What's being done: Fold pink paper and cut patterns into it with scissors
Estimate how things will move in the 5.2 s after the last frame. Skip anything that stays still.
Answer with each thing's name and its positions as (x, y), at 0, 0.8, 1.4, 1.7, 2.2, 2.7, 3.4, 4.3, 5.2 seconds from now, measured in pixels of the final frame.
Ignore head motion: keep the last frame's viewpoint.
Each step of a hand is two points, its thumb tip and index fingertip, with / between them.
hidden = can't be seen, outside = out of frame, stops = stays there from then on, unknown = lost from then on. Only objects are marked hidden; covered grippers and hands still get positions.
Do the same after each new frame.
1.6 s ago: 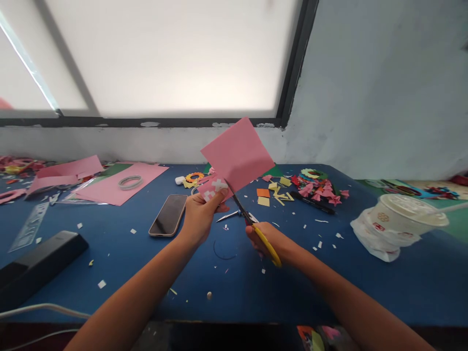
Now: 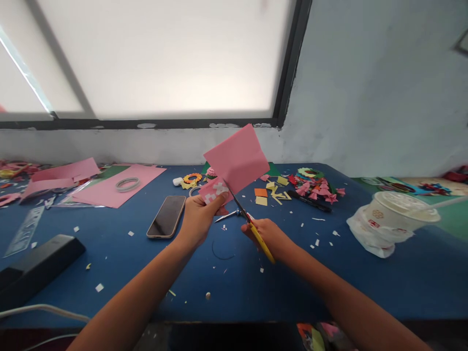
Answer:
red and yellow handled scissors: (248, 220) (249, 220) (249, 220) (248, 220) (249, 219) (250, 221) (250, 221) (255, 214) (260, 215)
large folded pink paper: (237, 159) (240, 159) (237, 159) (237, 159) (246, 163) (252, 169) (240, 165) (248, 160) (239, 185)
floral patterned paper square: (215, 192) (216, 193) (216, 192) (217, 193) (219, 195) (223, 197) (222, 198) (226, 200) (222, 198)
left hand: (228, 194)/(226, 199) (230, 195)/(228, 201) (229, 195)/(228, 200) (230, 195)/(228, 201) (233, 197)/(231, 202) (237, 200)/(233, 209) (236, 201)/(234, 210) (239, 203)/(236, 211) (234, 199)/(231, 208)
right hand: (237, 224)/(253, 242) (236, 224)/(251, 237) (238, 225)/(254, 241) (238, 226)/(249, 238) (239, 225)/(248, 234) (238, 225)/(248, 233) (242, 226)/(251, 240) (248, 215)/(251, 233) (250, 217)/(260, 230)

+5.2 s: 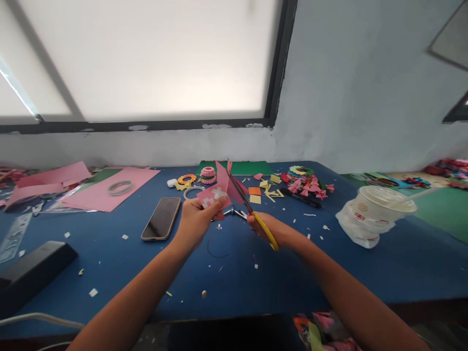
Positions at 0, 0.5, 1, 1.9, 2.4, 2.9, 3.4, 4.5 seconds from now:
red and yellow handled scissors: (252, 213) (251, 211) (245, 218) (242, 222) (242, 223) (244, 218) (241, 223) (279, 215)
large folded pink paper: (231, 184) (233, 216) stops
floral patterned paper square: (214, 198) (210, 195) (207, 195) (206, 195) (207, 195) (207, 195) (200, 190) (234, 222)
left hand: (226, 198)/(224, 207) (223, 198)/(222, 209) (221, 196)/(220, 202) (221, 197)/(218, 205) (220, 196)/(219, 204) (221, 196)/(220, 202) (214, 191)/(214, 193) (244, 227)/(242, 228)
right hand: (243, 215)/(253, 227) (241, 208)/(252, 227) (233, 225)/(244, 234) (228, 231)/(236, 234) (229, 228)/(244, 240) (231, 222)/(244, 236) (228, 232)/(243, 238) (240, 219)/(241, 216)

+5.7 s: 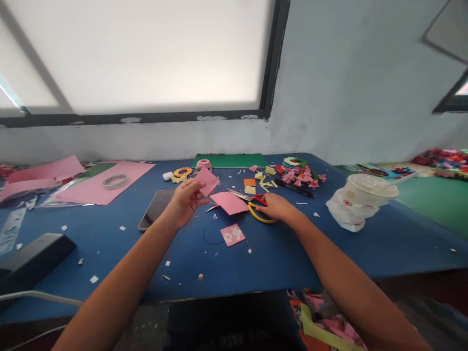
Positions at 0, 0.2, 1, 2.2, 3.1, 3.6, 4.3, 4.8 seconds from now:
red and yellow handled scissors: (253, 202) (251, 195) (240, 197) (241, 218) (240, 212) (238, 211) (236, 218) (235, 212)
small pink paper piece: (207, 180) (205, 183) (199, 184) (192, 176) (199, 185) (193, 178) (194, 180) (198, 175)
left hand: (206, 184)/(204, 184) (202, 183)/(200, 183) (193, 170)/(205, 181) (201, 182)/(194, 165) (193, 175)/(206, 177) (190, 173)/(196, 173) (205, 179)/(208, 182) (203, 177)/(207, 182)
right hand: (256, 208)/(262, 205) (255, 202)/(262, 193) (239, 207)/(233, 210) (260, 199)/(248, 239) (260, 199)/(244, 232) (265, 204)/(244, 231) (261, 211)/(237, 239) (260, 204)/(235, 234)

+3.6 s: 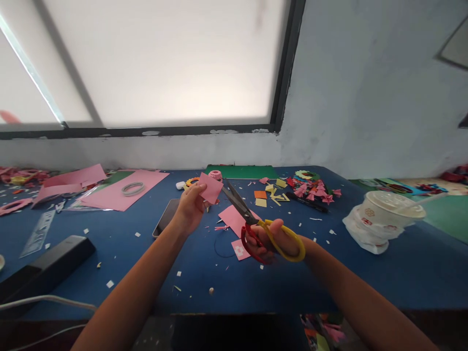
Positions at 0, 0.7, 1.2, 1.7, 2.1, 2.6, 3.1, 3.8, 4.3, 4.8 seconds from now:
red and yellow handled scissors: (253, 222) (251, 229) (250, 223) (249, 224) (250, 222) (284, 190) (264, 202) (255, 211) (256, 224) (259, 221)
small pink paper piece: (210, 188) (211, 190) (214, 185) (212, 186) (227, 196) (232, 197) (229, 216) (224, 193) (220, 189) (219, 191)
left hand: (207, 184)/(212, 184) (222, 190)/(224, 193) (219, 188)/(222, 192) (218, 188)/(220, 193) (231, 198)/(235, 204) (238, 204)/(242, 202) (232, 221)/(228, 203) (227, 195)/(226, 194) (218, 190)/(220, 193) (216, 190)/(215, 198)
right hand: (281, 217)/(258, 243) (277, 224)/(251, 251) (276, 217)/(248, 246) (272, 220)/(250, 246) (270, 221)/(246, 242) (304, 183)/(277, 208) (273, 197)/(262, 218) (273, 208)/(256, 230) (276, 217)/(260, 242) (287, 216)/(263, 241)

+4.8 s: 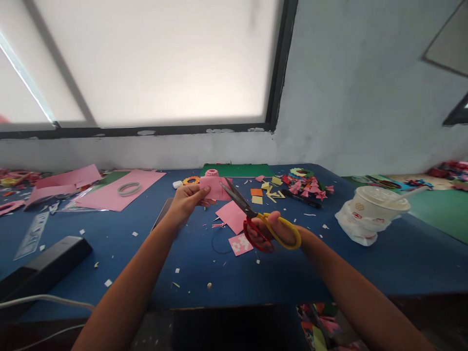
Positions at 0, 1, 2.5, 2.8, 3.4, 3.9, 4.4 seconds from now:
red and yellow handled scissors: (254, 217) (255, 216) (251, 221) (251, 219) (247, 219) (278, 188) (253, 206)
small pink paper piece: (215, 189) (215, 189) (214, 197) (214, 195) (215, 197) (216, 197) (192, 207)
small pink paper piece: hidden hidden (209, 215) (210, 215) (208, 220) (212, 216) (203, 226)
left hand: (212, 188)/(211, 196) (210, 188)/(214, 193) (214, 199)/(212, 204) (216, 198)/(213, 205) (215, 202)/(211, 211) (215, 206)/(211, 209) (199, 199)/(194, 200)
right hand: (281, 211)/(258, 236) (281, 212)/(260, 237) (278, 210)/(252, 244) (276, 210)/(253, 243) (273, 211)/(252, 242) (297, 181)/(272, 208) (262, 200)/(254, 225)

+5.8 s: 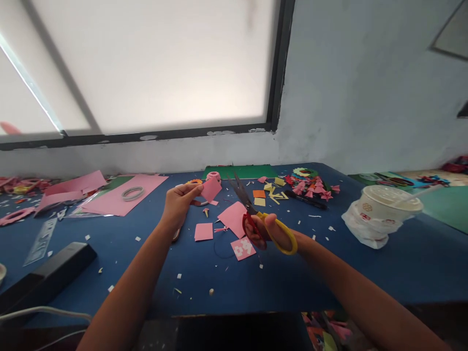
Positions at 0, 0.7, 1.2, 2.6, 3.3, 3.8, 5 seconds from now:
red and yellow handled scissors: (253, 214) (252, 223) (252, 225) (248, 227) (248, 223) (246, 224) (294, 186)
small pink paper piece: (211, 188) (207, 180) (206, 179) (212, 185) (216, 187) (214, 187) (211, 228)
left hand: (204, 186)/(204, 187) (199, 181)/(203, 179) (197, 181)/(201, 178) (202, 185)/(209, 181) (216, 191)/(217, 193) (213, 191)/(215, 192) (220, 220)/(217, 211)
right hand: (274, 214)/(254, 232) (279, 217)/(257, 245) (280, 219)/(257, 248) (270, 216)/(249, 252) (271, 213)/(245, 244) (257, 215)/(247, 246) (313, 182)/(281, 204)

